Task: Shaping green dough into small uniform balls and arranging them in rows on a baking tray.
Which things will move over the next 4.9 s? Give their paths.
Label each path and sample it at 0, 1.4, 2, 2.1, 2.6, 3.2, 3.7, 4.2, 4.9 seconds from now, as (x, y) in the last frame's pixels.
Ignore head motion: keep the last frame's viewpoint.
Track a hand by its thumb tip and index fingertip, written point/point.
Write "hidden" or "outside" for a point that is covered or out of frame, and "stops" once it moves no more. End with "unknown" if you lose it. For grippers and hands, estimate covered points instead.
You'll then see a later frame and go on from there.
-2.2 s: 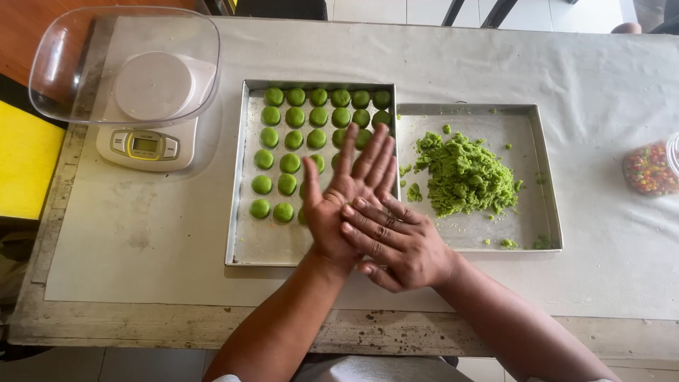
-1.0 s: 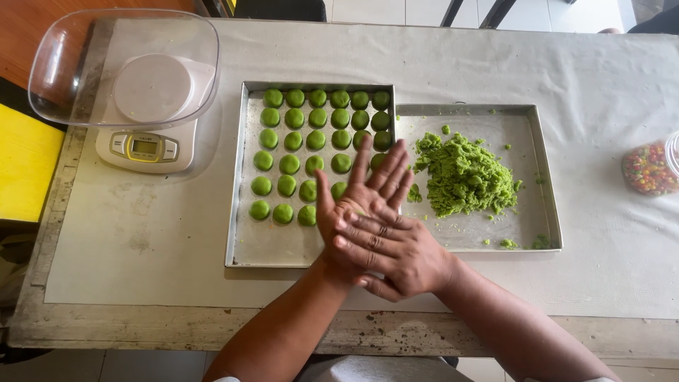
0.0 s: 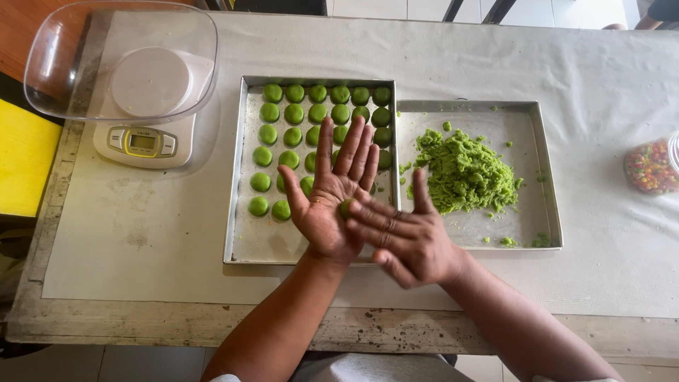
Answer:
smooth green dough ball: (346, 209) (354, 198) (354, 214) (356, 215) hidden hidden hidden hidden hidden
left hand: (273, 168)/(328, 115) (328, 158)/(370, 133) (299, 161)/(362, 127) (302, 160)/(365, 127) (292, 163)/(351, 124) (307, 161)/(372, 126) (313, 162)/(375, 129) (313, 151)/(369, 124) (292, 163)/(357, 122)
right hand: (375, 260)/(342, 223) (375, 239)/(354, 192) (384, 263)/(354, 231) (380, 266)/(354, 233) (360, 273)/(335, 234) (375, 249)/(350, 195) (363, 281)/(337, 232) (365, 274)/(337, 236) (381, 233)/(357, 192)

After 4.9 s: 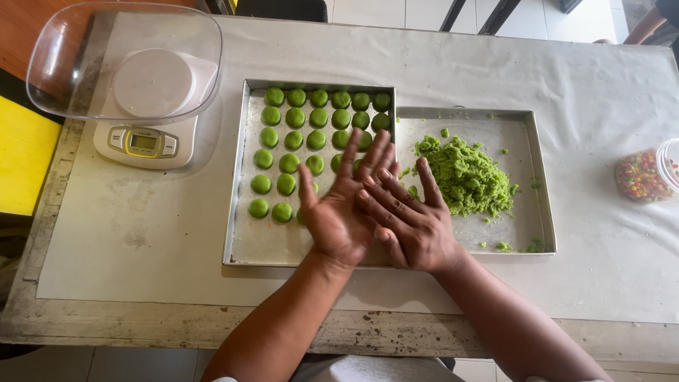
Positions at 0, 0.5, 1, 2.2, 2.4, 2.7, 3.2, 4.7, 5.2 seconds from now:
left hand: (294, 165)/(359, 125) (280, 159)/(341, 111) (280, 166)/(337, 121) (286, 166)/(346, 125) (286, 168)/(344, 126) (281, 169)/(340, 124) (283, 169)/(339, 125) (286, 172)/(340, 130) (288, 172)/(343, 131)
right hand: (381, 234)/(358, 194) (383, 251)/(354, 214) (377, 237)/(356, 199) (365, 245)/(344, 201) (362, 247)/(350, 201) (364, 249)/(351, 201) (358, 260)/(342, 214) (358, 253)/(343, 198) (359, 254)/(345, 202)

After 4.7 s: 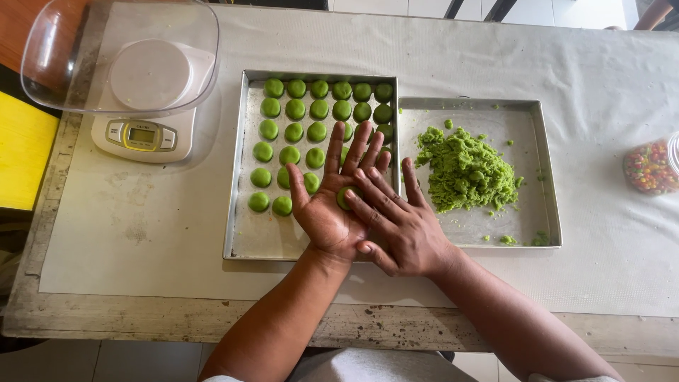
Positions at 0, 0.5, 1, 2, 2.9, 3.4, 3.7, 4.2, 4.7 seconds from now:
smooth green dough ball: (346, 197) (347, 198) (360, 208) (368, 224) (425, 181) (417, 181) stops
left hand: (285, 165)/(340, 122) (287, 165)/(343, 124) (302, 160)/(364, 126) (319, 157)/(387, 134) (418, 194)/(415, 179) (411, 185)/(412, 171) (407, 185)/(408, 167) (409, 187)/(406, 163) (398, 180)/(392, 157)
right hand: (358, 247)/(343, 192) (359, 248)/(345, 196) (371, 221)/(362, 191) (368, 237)/(355, 207) (411, 186)/(437, 162) (407, 193)/(429, 167) (406, 189)/(427, 171) (400, 195)/(422, 161) (401, 191)/(419, 166)

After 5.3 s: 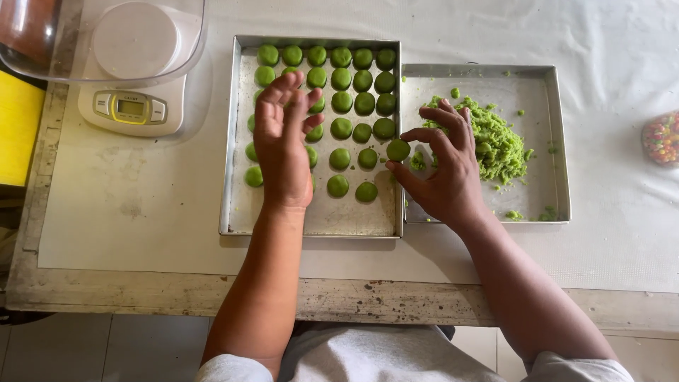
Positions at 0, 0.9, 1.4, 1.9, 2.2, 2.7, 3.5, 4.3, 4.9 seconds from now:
smooth green dough ball: (398, 151) (416, 137) (398, 146) (381, 150) (383, 158) (385, 160) hidden hidden hidden
left hand: (300, 92)/(292, 75) (372, 168)/(367, 150) (368, 166)/(366, 145) (369, 163)/(363, 144) (374, 153)/(365, 133) (373, 141)/(369, 126) (392, 192)/(398, 158) (391, 183)/(395, 147) (390, 177)/(396, 144)
right hand: (390, 159)/(409, 138) (405, 147)/(424, 123) (393, 156)/(405, 131) (378, 161)/(384, 134) (379, 160)/(389, 145) (377, 172)/(385, 146) (436, 129)/(448, 102) (504, 134)/(504, 125) (509, 138)/(519, 137)

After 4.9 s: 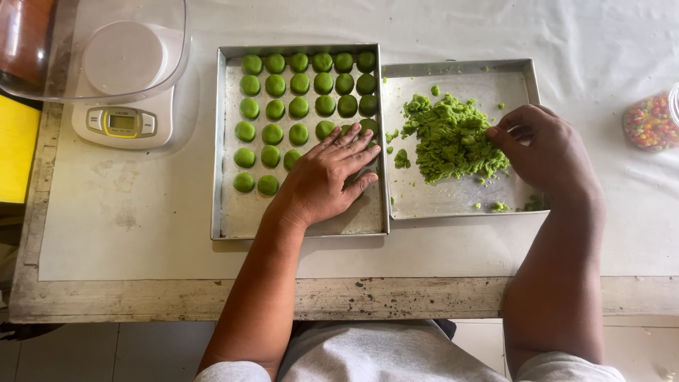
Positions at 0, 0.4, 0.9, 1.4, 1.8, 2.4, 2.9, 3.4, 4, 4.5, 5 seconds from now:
small lump of green dough: hidden (496, 145) (507, 139) (514, 138) (517, 119) (512, 144) (525, 122) (521, 131) (410, 144) (388, 133) (387, 135)
left hand: (375, 177)/(378, 145) (374, 174)/(379, 144) (371, 172)/(380, 145) (367, 167)/(379, 146) (367, 165)/(377, 141) (370, 167)/(378, 141) (369, 167)/(378, 140) (369, 168)/(377, 139) (402, 133)/(412, 117) (378, 130)/(380, 120) (379, 136)/(391, 125)
right hand: (489, 132)/(499, 131) (488, 152)/(492, 137) (505, 142)/(500, 128) (510, 143)/(505, 131) (517, 121)/(512, 107) (496, 168)/(499, 134) (526, 135)/(514, 113) (511, 132)/(508, 126) (400, 146)/(401, 136) (389, 150)/(386, 130) (392, 146)/(384, 136)

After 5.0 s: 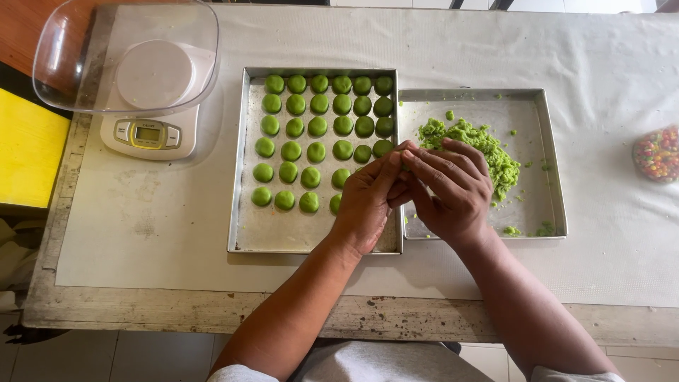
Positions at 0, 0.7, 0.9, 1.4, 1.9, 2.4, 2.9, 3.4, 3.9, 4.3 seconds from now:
small lump of green dough: (403, 155) (402, 158) (394, 154) (399, 159) (407, 163) hidden hidden hidden (345, 198) hidden
left hand: (395, 156)/(407, 146) (387, 151)/(401, 145) (379, 147)/(393, 141) (389, 156)/(394, 142) (396, 161)/(399, 135) (342, 144)/(384, 123) (338, 145)/(376, 119) (298, 144)/(358, 106) (287, 144)/(346, 107) (297, 146)/(351, 113)
right hand: (409, 166)/(402, 157) (411, 161)/(415, 151) (439, 148)/(439, 142) (566, 135)/(637, 103) (421, 168)/(434, 122) (367, 203)/(357, 175) (380, 209)/(365, 168) (377, 231)/(354, 196) (361, 253)/(337, 217) (354, 252)/(332, 217)

